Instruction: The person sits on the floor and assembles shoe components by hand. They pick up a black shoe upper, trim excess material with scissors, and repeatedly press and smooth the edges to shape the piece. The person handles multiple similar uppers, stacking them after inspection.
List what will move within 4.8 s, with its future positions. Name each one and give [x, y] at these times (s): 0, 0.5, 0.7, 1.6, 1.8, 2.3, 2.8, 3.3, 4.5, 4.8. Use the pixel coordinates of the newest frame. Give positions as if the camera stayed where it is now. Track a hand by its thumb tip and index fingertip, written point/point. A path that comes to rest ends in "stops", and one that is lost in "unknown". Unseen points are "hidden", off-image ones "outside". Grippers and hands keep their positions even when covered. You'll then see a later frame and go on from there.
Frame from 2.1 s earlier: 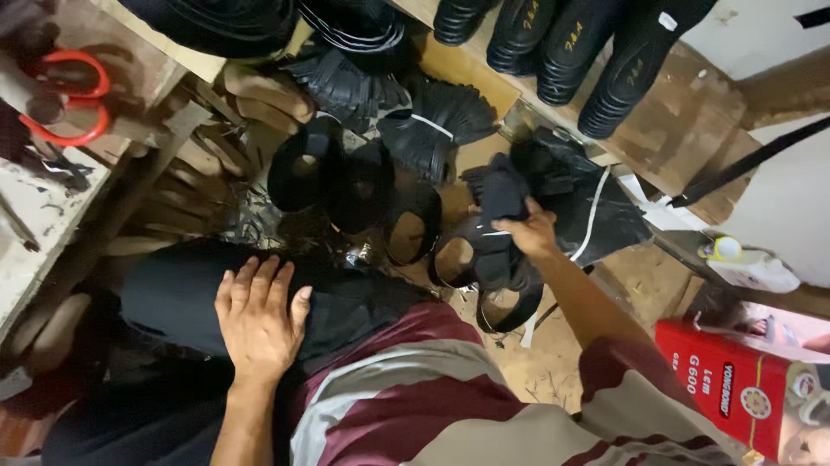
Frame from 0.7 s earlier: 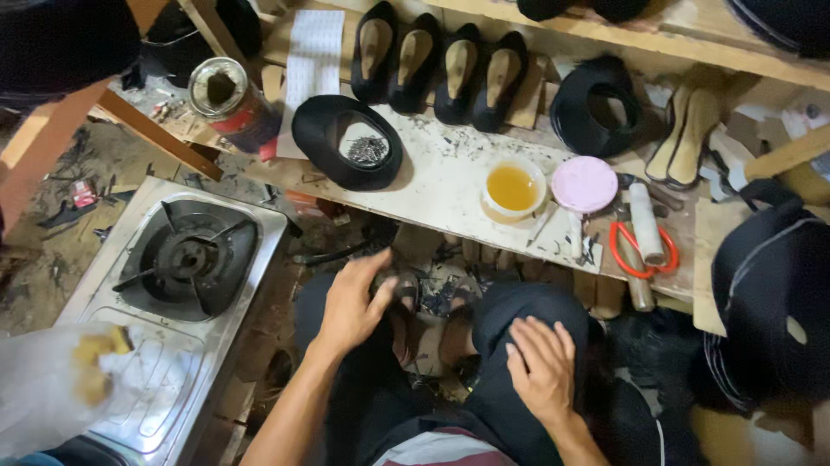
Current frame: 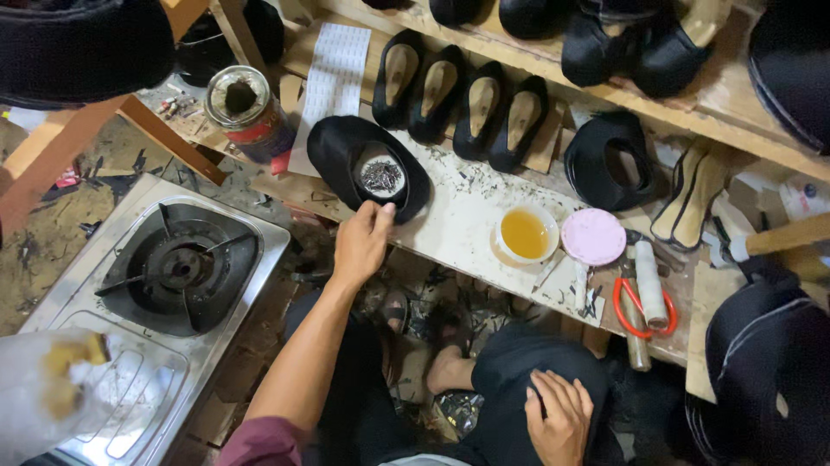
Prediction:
black shoe upper: [342, 162] [331, 336] [364, 374] [439, 351] [445, 353] [390, 395] [421, 381] [449, 348] [452, 363] [447, 361]
red-handled scissors: [638, 293] [638, 293] [638, 293] [638, 293] [634, 279] [638, 284] [538, 367] [502, 367] [494, 360] [489, 362]
white-handled tool: [648, 276] [648, 276] [648, 276] [648, 276] [675, 269] stops
left hand: [391, 210]/[382, 219] [387, 286]/[388, 282] [407, 309]/[410, 308] [426, 346]/[424, 311] [426, 349]/[424, 311] [411, 314]/[408, 292] [427, 320]/[416, 269] [431, 314]/[424, 267] [446, 325]/[436, 270] [441, 324]/[435, 271]
right hand: [532, 391]/[535, 375] [467, 353]/[466, 337] [455, 329]/[456, 312] [607, 305]/[615, 291] [641, 301]/[651, 283] [646, 307]/[660, 291] [550, 406]/[552, 374] [509, 404]/[520, 358] [493, 393]/[505, 358] [491, 392]/[500, 365]

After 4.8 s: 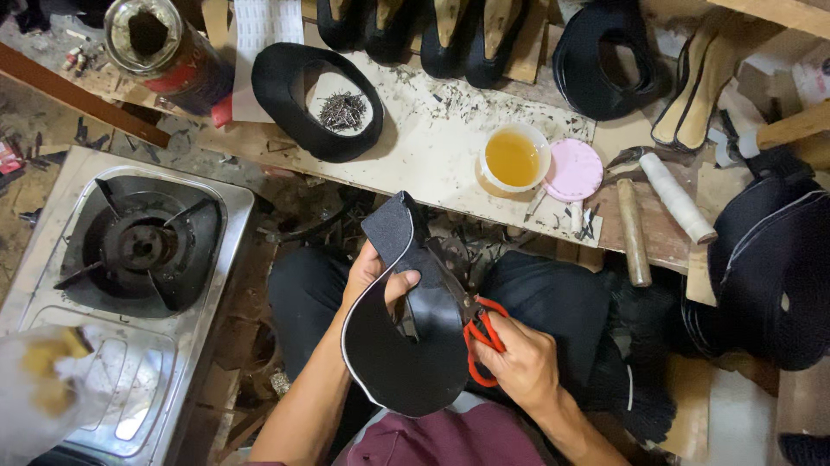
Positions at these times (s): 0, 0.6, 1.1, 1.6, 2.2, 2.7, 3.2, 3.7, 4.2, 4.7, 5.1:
black shoe upper: [418, 324] [401, 353] [377, 362] [380, 357] [364, 359] [374, 347] [363, 352] [358, 353] [349, 312] [339, 276] [363, 242]
red-handled scissors: [471, 311] [463, 311] [457, 304] [592, 280] [673, 214] stops
left hand: [416, 279]/[405, 223] [408, 281]/[399, 245] [402, 327]/[398, 304] [391, 289]/[384, 252] [423, 291]/[415, 252] [450, 298]/[440, 285] [440, 299]/[426, 294] [434, 311]/[437, 289] [404, 294]/[404, 261] [395, 278]/[403, 245] [411, 264]/[422, 230]
right hand: [475, 340]/[482, 313] [466, 336]/[474, 309] [453, 339]/[467, 302] [583, 290]/[606, 274] [593, 229]/[603, 226] [467, 294]/[471, 273] [471, 294]/[472, 273] [459, 300]/[461, 275] [491, 197]/[513, 158] [513, 201]/[531, 186] [473, 284]/[455, 260]

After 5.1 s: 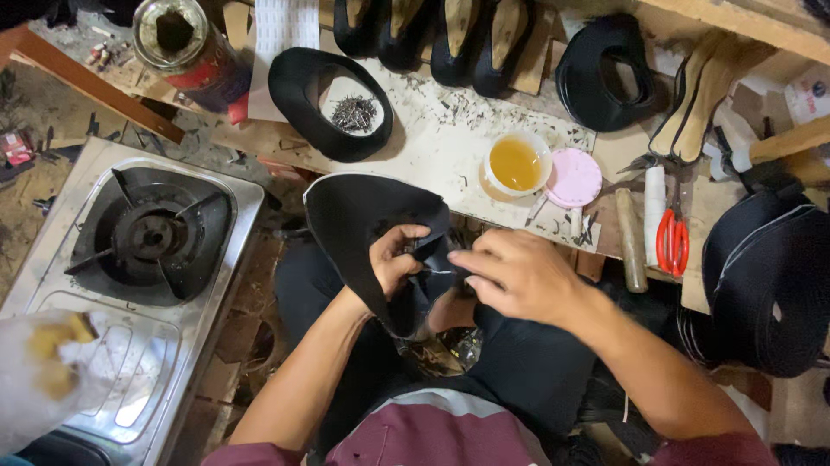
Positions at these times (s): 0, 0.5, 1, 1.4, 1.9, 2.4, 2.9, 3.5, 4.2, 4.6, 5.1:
black shoe upper: [370, 239] [377, 248] [384, 250] [398, 274] [398, 262] [316, 295] [387, 303] [350, 297] [389, 300] [449, 262] [460, 274]
left hand: [414, 264]/[427, 231] [421, 273]/[436, 241] [425, 284]/[442, 247] [398, 277]/[405, 237] [381, 251]/[376, 213] [360, 242]/[354, 206] [420, 240]/[422, 217] [407, 244]/[407, 219] [417, 239]/[425, 204] [439, 248]/[440, 214] [435, 263]/[453, 226]
right hand: [476, 283]/[459, 258] [483, 279]/[451, 261] [480, 289]/[442, 279] [512, 288]/[478, 267] [490, 172]/[504, 133] [510, 170]/[526, 160] [463, 265]/[432, 237] [490, 227]/[489, 205] [468, 266]/[454, 238] [464, 278]/[452, 266] [458, 298]/[448, 281]

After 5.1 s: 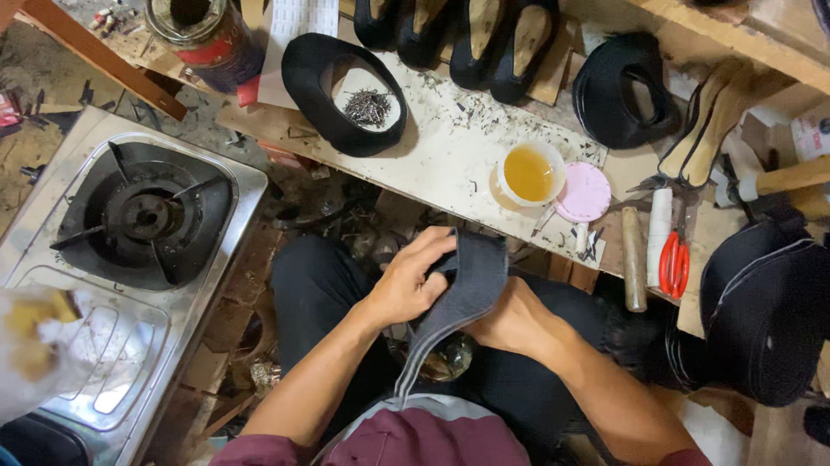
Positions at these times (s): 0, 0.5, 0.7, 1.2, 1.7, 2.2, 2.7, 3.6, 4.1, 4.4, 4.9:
black shoe upper: [460, 291] [458, 295] [417, 301] [416, 274] [428, 339] [421, 283] [368, 309] [363, 296] [376, 291] [389, 299] [333, 322]
left hand: [436, 277]/[457, 242] [443, 283]/[464, 249] [432, 273]/[459, 241] [426, 255]/[420, 238] [432, 277]/[409, 261] [439, 291]/[441, 274] [419, 283]/[427, 277] [434, 271]/[445, 270] [434, 271]/[446, 269] [434, 267]/[447, 263] [407, 275]/[411, 268]
right hand: [456, 315]/[447, 296] [447, 329]/[445, 310] [451, 334]/[448, 316] [447, 296]/[464, 249] [446, 281]/[465, 243] [445, 272]/[465, 226] [504, 215]/[531, 170] [467, 283]/[455, 256] [481, 295]/[457, 278] [480, 295]/[453, 285] [510, 227]/[529, 191]

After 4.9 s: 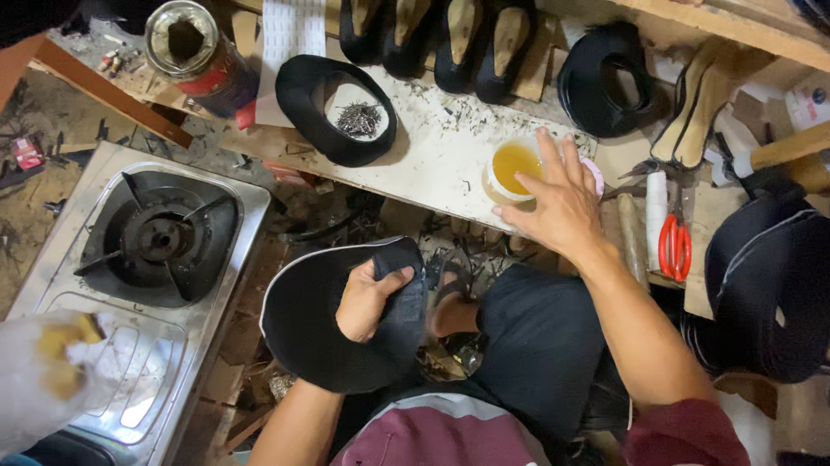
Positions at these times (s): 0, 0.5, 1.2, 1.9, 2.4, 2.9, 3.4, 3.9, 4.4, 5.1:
black shoe upper: [340, 321] [359, 316] [401, 329] [349, 332] [366, 342] [404, 277] [399, 296] [417, 305] [404, 298] [406, 306]
left hand: [407, 271]/[411, 265] [420, 251]/[428, 252] [433, 244]/[440, 234] [410, 239]/[425, 254] [414, 244]/[417, 279] [368, 224]/[375, 213] [397, 225]/[398, 225] [416, 239]/[420, 237] [407, 219]/[412, 215] [411, 269]/[415, 276]
right hand: [504, 218]/[520, 181] [462, 290]/[447, 263] [476, 278]/[450, 263] [474, 261]/[469, 237] [473, 276]/[449, 261] [509, 206]/[522, 171] [488, 254]/[484, 238] [469, 255]/[444, 236] [475, 267]/[455, 262] [505, 211]/[522, 176]

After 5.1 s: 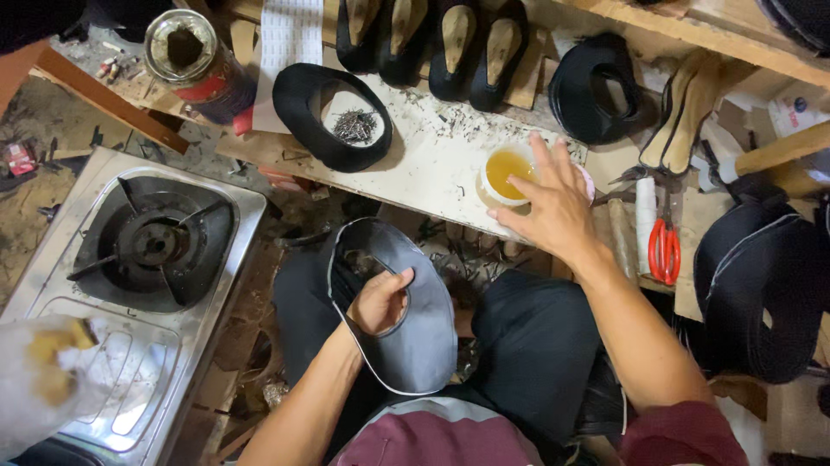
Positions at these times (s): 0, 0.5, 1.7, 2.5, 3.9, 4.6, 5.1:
black shoe upper: [402, 308] [407, 306] [397, 291] [389, 276] [355, 303] [383, 306] [358, 297]
left hand: [407, 272]/[411, 278] [416, 271]/[433, 271] [408, 291]/[405, 307] [418, 272]/[434, 282] [383, 301]/[391, 303] [416, 295]/[430, 285] [398, 273]/[407, 280]
right hand: [500, 214]/[515, 179] [474, 286]/[449, 268] [497, 214]/[514, 177] [471, 298]/[452, 290] [460, 333]/[444, 325] [500, 349]/[489, 334] [481, 331]/[474, 315]

